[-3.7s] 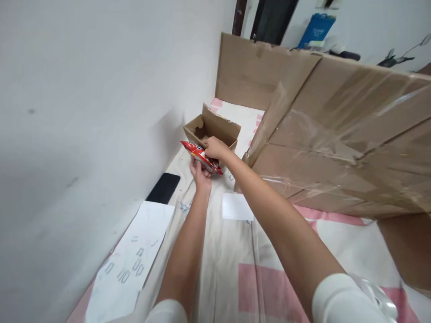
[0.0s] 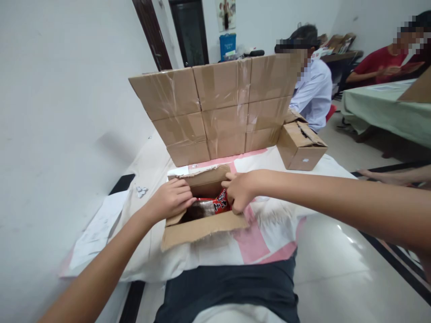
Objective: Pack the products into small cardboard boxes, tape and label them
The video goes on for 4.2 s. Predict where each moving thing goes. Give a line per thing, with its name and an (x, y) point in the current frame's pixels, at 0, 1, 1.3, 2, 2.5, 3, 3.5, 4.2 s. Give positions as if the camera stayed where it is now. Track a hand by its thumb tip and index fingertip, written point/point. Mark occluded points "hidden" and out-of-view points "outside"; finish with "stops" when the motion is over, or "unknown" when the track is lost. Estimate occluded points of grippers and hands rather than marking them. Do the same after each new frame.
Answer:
cardboard box with torn flaps: (202, 206) (201, 201) (203, 199) (198, 197) stops
strip of clear tape: hidden hidden hidden hidden hidden (266, 197) (270, 201) (221, 217)
left hand: (193, 197)/(187, 203) (178, 208)/(188, 194) (192, 213)/(198, 197) (266, 208)/(259, 179) (267, 200)/(254, 172) (264, 200)/(254, 173) (266, 200)/(254, 174) (220, 218)/(221, 221)
right hand: (228, 207)/(229, 200) (223, 189)/(228, 168) (236, 188)/(239, 177) (264, 179)/(263, 187) (263, 185)/(268, 192) (265, 193)/(268, 202) (269, 194)/(270, 204) (223, 217)/(222, 221)

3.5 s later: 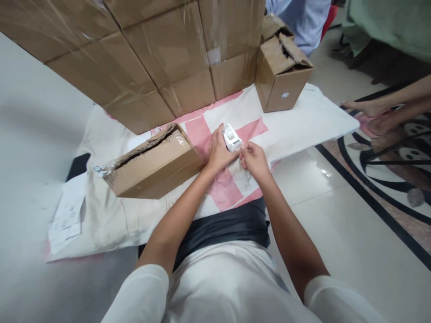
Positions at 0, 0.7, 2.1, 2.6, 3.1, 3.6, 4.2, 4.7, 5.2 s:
cardboard box with torn flaps: (154, 164) (154, 164) (153, 155) (155, 154) (158, 155) (161, 155) (149, 165) (147, 177) (147, 178)
strip of clear tape: (241, 151) (178, 180) (145, 149) (146, 144) (145, 146) (146, 144) hidden hidden hidden
left hand: (241, 151)/(224, 123) (178, 182)/(180, 184) (147, 149)/(144, 155) (147, 154)/(150, 147) (148, 147)/(149, 136) (150, 156)/(144, 138) (117, 162)/(118, 150) (118, 164)/(117, 155) (117, 166)/(115, 156)
right hand: (240, 144)/(243, 155) (183, 179)/(184, 183) (152, 159)/(148, 136) (153, 160)/(145, 134) (154, 161)/(149, 135) (155, 160)/(150, 134) (184, 153)/(181, 139) (173, 146)/(169, 141) (168, 142)/(165, 139)

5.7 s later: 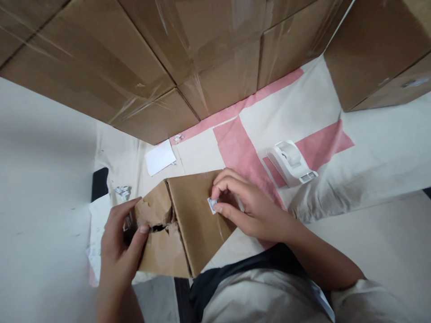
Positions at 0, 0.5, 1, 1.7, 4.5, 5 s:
small white label sticker: (213, 205) (214, 205) (211, 206) (204, 210) (224, 212) (222, 210)
right hand: (216, 205)/(215, 205) (214, 205)/(212, 206) (213, 208)/(210, 206) (206, 208)/(205, 210) (223, 208)/(223, 209) (223, 208)/(223, 208)

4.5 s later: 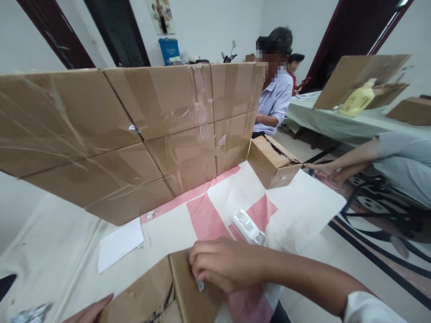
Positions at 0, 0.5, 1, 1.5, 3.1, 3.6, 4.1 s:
small white label sticker: (200, 284) (198, 283) (183, 218) hidden (133, 236) stops
right hand: (198, 280)/(199, 284) (198, 283)/(198, 285) (174, 223)/(182, 215) (128, 244)/(134, 236) outside/(197, 262) outside/(204, 259) unknown

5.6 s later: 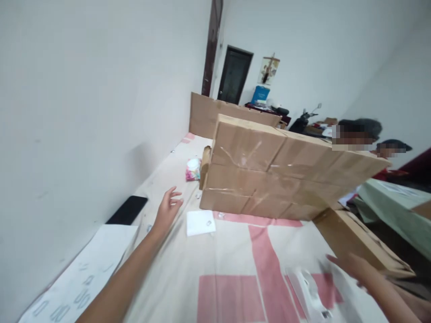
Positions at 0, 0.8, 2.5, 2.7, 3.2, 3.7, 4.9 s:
pink wet wipes pack: (193, 169) (191, 167) hidden (176, 143) (280, 197) (290, 218) (302, 268)
long narrow cardboard box: (205, 167) (207, 161) (198, 214) (237, 254) (272, 286) (272, 286) (283, 305)
left hand: (184, 197)/(178, 188) (190, 176)/(187, 174) unknown

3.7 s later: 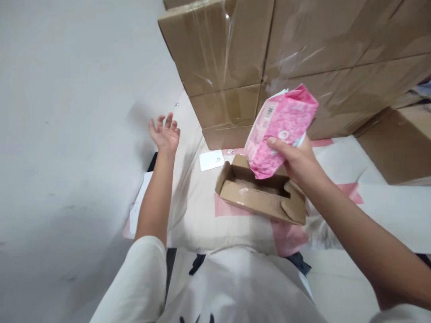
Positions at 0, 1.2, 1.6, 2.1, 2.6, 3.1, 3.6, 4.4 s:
pink wet wipes pack: (281, 131) (286, 176) (257, 194) (250, 197) (266, 196) (266, 196) hidden hidden
long narrow cardboard box: (259, 193) (267, 204) (270, 210) (267, 211) (267, 205) (265, 195) (273, 196) (273, 198)
left hand: (156, 113)/(173, 120) (251, 204)/(248, 187) (248, 223)/(244, 229) (246, 228)/(240, 234) (232, 224)/(238, 196) (232, 193)/(231, 166) (247, 192)/(253, 176) (241, 184)/(255, 179)
right hand: (266, 141)/(275, 121) (275, 187)/(284, 153) (270, 210)/(265, 179) (251, 211)/(254, 190) (323, 246)/(301, 223) (304, 204)/(311, 178) (312, 205)/(293, 201) (310, 207)/(295, 201)

